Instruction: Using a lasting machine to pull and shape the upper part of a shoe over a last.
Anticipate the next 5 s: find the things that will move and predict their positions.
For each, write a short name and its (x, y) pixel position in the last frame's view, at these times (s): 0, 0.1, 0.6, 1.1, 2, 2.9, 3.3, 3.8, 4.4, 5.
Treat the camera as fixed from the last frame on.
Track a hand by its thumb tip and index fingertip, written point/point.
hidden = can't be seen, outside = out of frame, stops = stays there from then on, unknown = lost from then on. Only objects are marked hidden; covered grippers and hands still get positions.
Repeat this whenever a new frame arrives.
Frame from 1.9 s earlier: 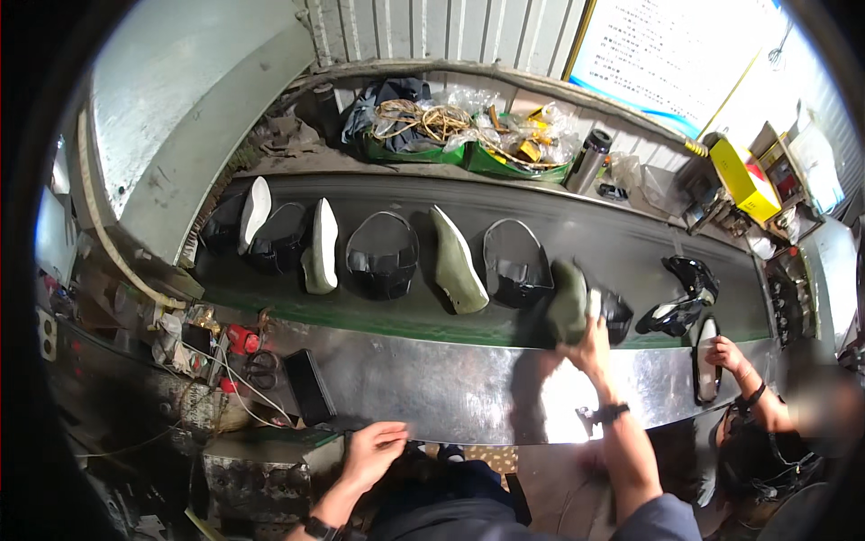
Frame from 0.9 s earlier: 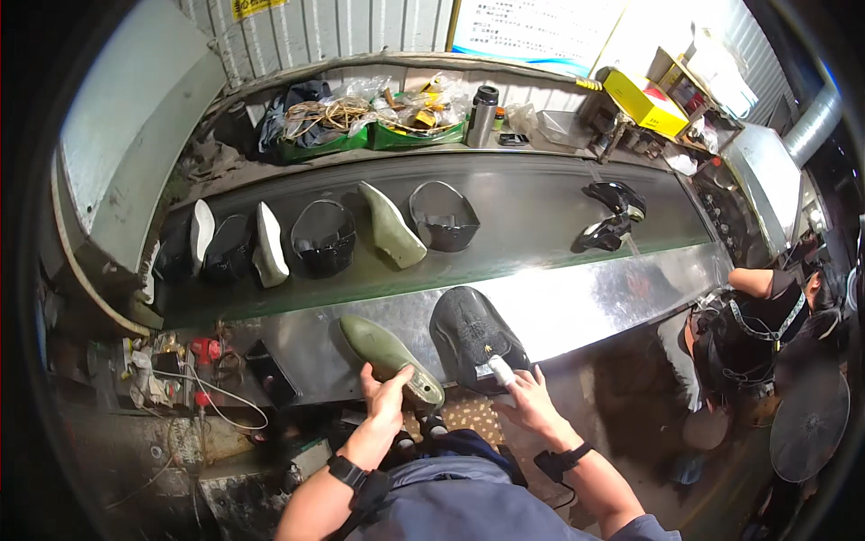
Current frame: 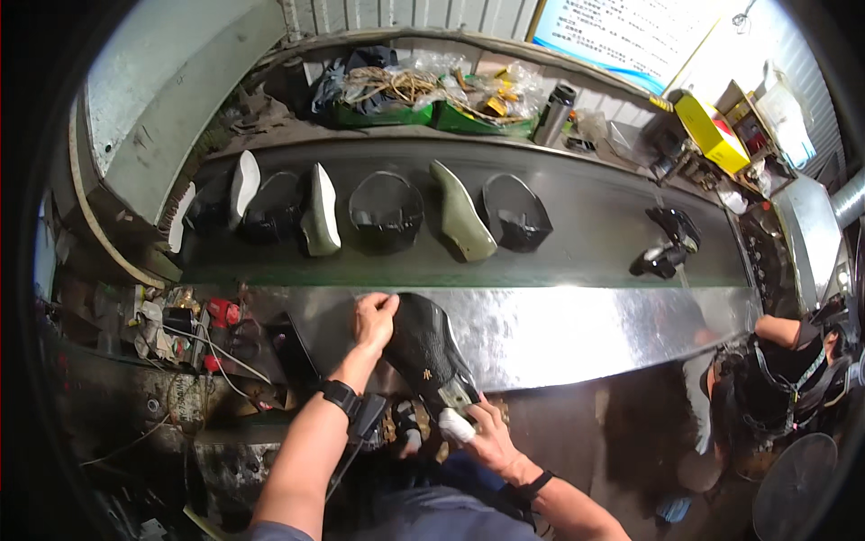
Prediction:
green shoe last: (439, 372) (436, 372) (435, 380) (421, 427) hidden outside stops
black leather shoe upper: (427, 352) (424, 350) (418, 364) (389, 408) hidden outside stops
left hand: (397, 298)/(392, 301) (390, 293)/(385, 297) (408, 319)/(379, 315) (352, 346)/(338, 355) unknown
right hand: (454, 435)/(453, 410) (449, 422)/(474, 381) (450, 425)/(461, 379) (434, 381)/(441, 366) outside outside outside (198, 497)/(205, 495) (211, 493)/(217, 486) (237, 489)/(239, 479)

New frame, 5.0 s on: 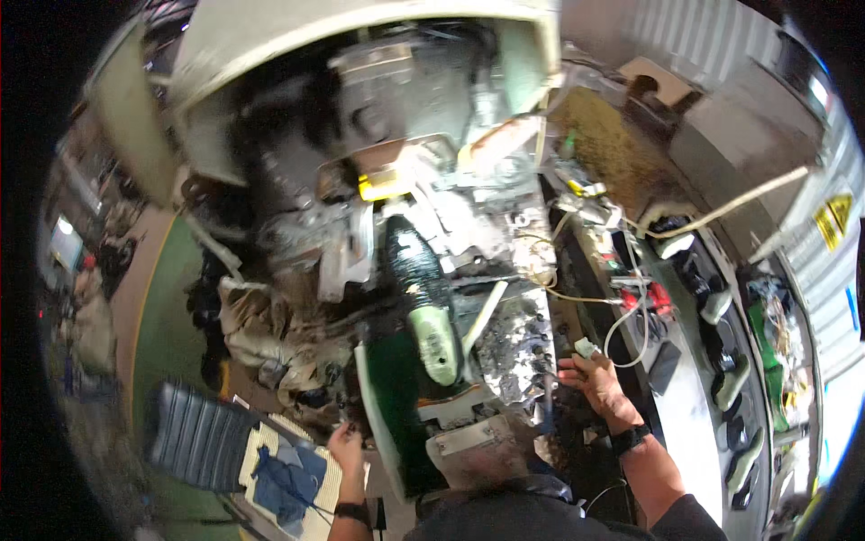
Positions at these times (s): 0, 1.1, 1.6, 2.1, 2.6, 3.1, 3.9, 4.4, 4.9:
green shoe last: (742, 467) (742, 467) (742, 467) (742, 478) (716, 479) (677, 445) (676, 465) (665, 471) (660, 475)
black leather shoe upper: (743, 492) (744, 492) (764, 490) (750, 502) (723, 505) (726, 506) (673, 449) (659, 451) (648, 455)
left hand: (357, 433)/(349, 423) (602, 395)/(604, 380) (595, 395)/(600, 380) (635, 404)/(639, 400) (699, 480)/(692, 488) (674, 462)/(669, 436) (706, 413)/(698, 411) (693, 413)/(685, 404) (688, 426)/(679, 419)
right hand: (576, 356)/(571, 353) (733, 510)/(722, 512) (763, 503)/(761, 506) (715, 503)/(732, 501) (682, 509)/(704, 507) (717, 531)/(714, 528) (640, 501)/(656, 483) (656, 490)/(684, 482) (652, 494)/(676, 481)

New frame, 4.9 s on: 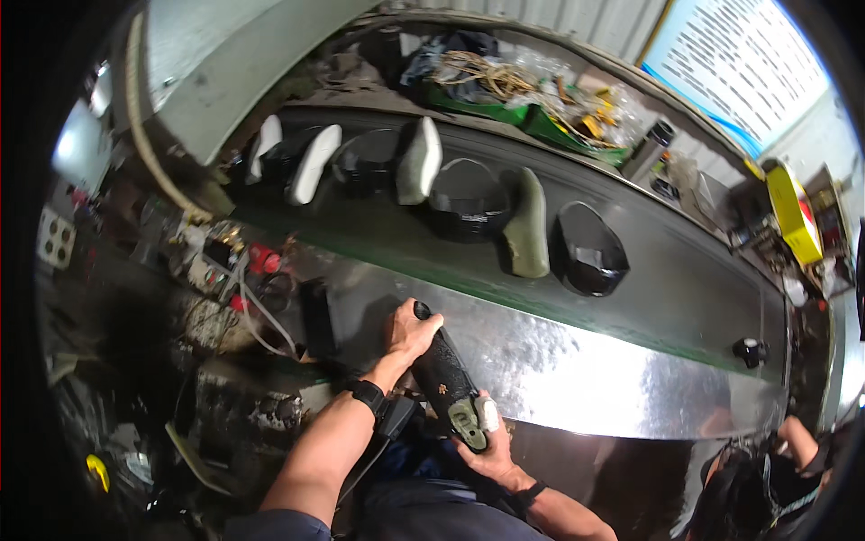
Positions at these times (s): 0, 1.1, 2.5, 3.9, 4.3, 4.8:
green shoe last: (456, 403) (179, 538) (170, 499) (163, 506) stops
black leather shoe upper: (442, 373) (145, 536) (141, 488) stops
left hand: (438, 318)/(424, 317) (139, 506)/(142, 491) (176, 492)/(178, 482) (288, 533)/(287, 530) (245, 528)/(245, 527) (322, 523)/(321, 513)
right hand: (457, 440)/(479, 397) (171, 496)/(171, 496) (173, 459)/(175, 460) (295, 407)/(299, 396) (252, 393)/(260, 377) (266, 402)/(274, 391)

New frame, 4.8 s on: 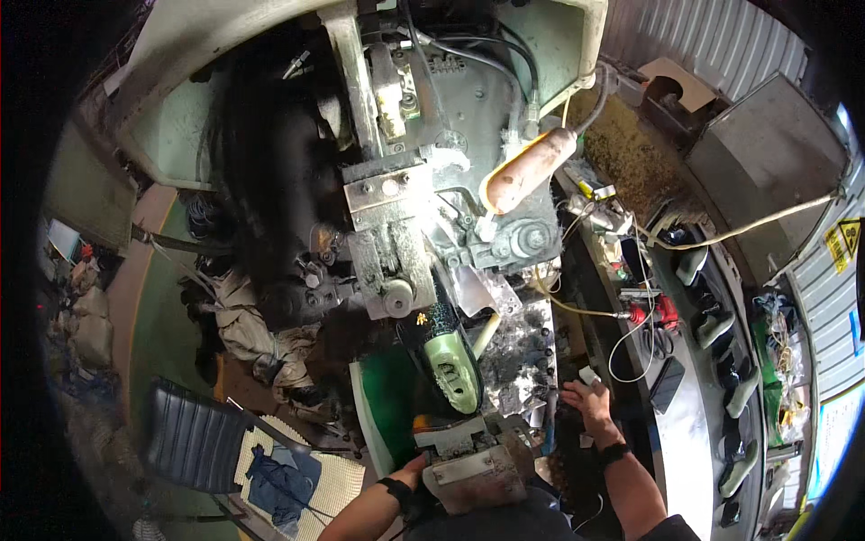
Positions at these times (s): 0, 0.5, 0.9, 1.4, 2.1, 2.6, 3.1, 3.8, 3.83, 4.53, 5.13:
green shoe last: hidden hidden (398, 478) (396, 445) (646, 486) outside stops
black leather shoe upper: hidden hidden (381, 467) (420, 424) (659, 485) outside stops
green shoe last: (449, 362) (449, 362) (449, 362) (449, 362) hidden hidden (361, 317) (666, 454) (669, 458) (724, 508) (737, 511)
black leather shoe upper: (431, 322) (431, 322) (431, 322) (431, 322) hidden hidden (384, 282) (712, 457) (714, 460) (737, 515) (749, 515)
left hand: (432, 475)/(438, 467) (430, 459)/(439, 437) (366, 512)/(340, 471) (293, 473)/(306, 446) (651, 496)/(659, 461) (499, 354)/(503, 321) (409, 346)/(365, 316) (616, 427)/(630, 435) (621, 428)/(634, 437) (700, 519)/(733, 497) (701, 514)/(728, 503)
right hand: (576, 383)/(577, 379) (589, 365)/(581, 360) (592, 368)/(584, 365) (534, 536)/(547, 476) (728, 533)/(732, 522) outside (677, 459)/(671, 456) (713, 470)/(725, 443) (717, 471)/(728, 446) (682, 520)/(716, 508) (743, 506)/(730, 498)

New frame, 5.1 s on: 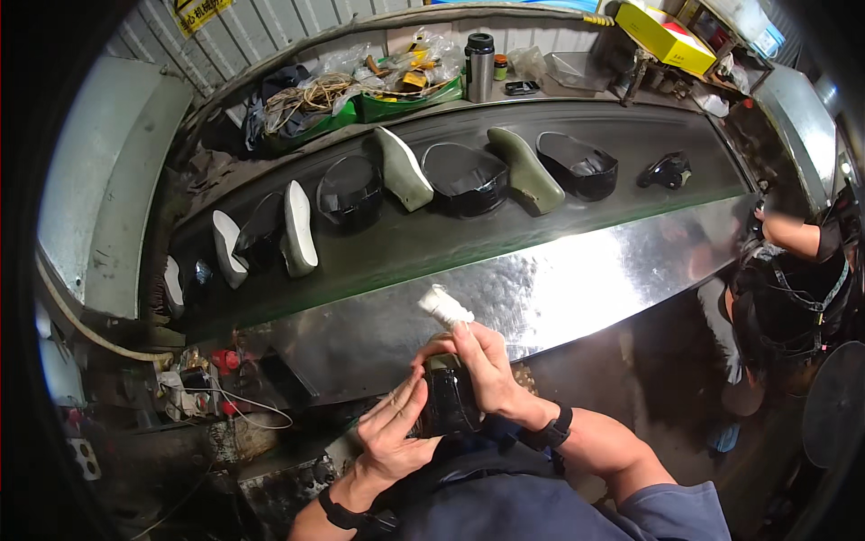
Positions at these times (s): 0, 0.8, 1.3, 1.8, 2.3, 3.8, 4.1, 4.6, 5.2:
green shoe last: (445, 379) (576, 356) (653, 166) (645, 159) stops
black leather shoe upper: (447, 398) (558, 363) (648, 162) (640, 159) stops
green shoe last: (526, 172) (526, 172) (526, 172) (539, 153) (543, 248) (439, 368) (436, 365) (437, 364) (407, 454)
black leather shoe upper: (577, 166) (577, 166) (577, 166) (586, 142) (605, 238) (421, 347) (417, 343) (415, 347) (368, 438)
left hand: (436, 419)/(426, 378) (394, 362)/(395, 348) (365, 380)/(360, 365) (366, 422)/(359, 410) (455, 357)/(453, 337) (380, 304)/(381, 308) (369, 291)/(367, 300) (396, 298)/(372, 297) (292, 413)/(292, 419)
right hand: (458, 326)/(427, 354) (608, 354)/(600, 344) (662, 188)/(671, 190) (547, 202)/(569, 171) (552, 305)/(580, 260) (474, 418)/(463, 396) (452, 405)/(462, 348) (455, 398)/(448, 356) (369, 417)/(374, 403)

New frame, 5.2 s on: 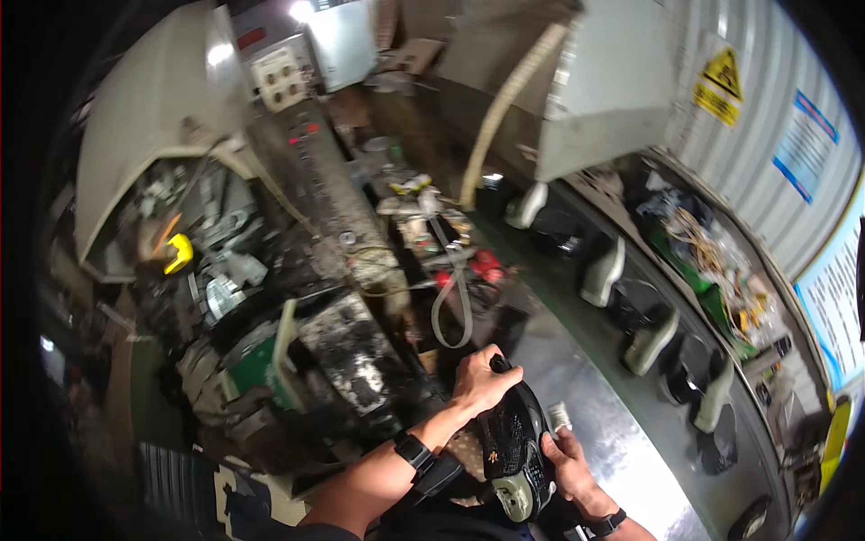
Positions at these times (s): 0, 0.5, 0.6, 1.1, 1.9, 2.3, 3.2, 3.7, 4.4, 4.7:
green shoe last: (515, 473) (259, 409) (239, 388) (238, 344) (254, 359) (246, 356) (259, 359) (259, 359) (259, 359) (256, 332)
black leather shoe upper: (510, 436) (219, 364) (201, 344) (206, 306) (222, 315) (213, 312) (212, 315) stops
left hand: (520, 369)/(501, 365) (199, 305)/(214, 308) (187, 324)/(203, 324) (219, 328)/(231, 320) (235, 345)/(243, 341) (224, 338)/(244, 329) (252, 421)/(247, 417) (286, 464)/(286, 461) (243, 427)/(241, 423) (249, 340)/(220, 331)
right hand: (545, 435)/(542, 429) (273, 357)/(273, 361) (252, 344)/(250, 346) (251, 314)/(252, 316) (264, 321)/(260, 323) (261, 318)/(259, 320) (390, 339)/(396, 336) (430, 381)/(432, 380) (422, 371)/(423, 374) (423, 374)/(434, 359)

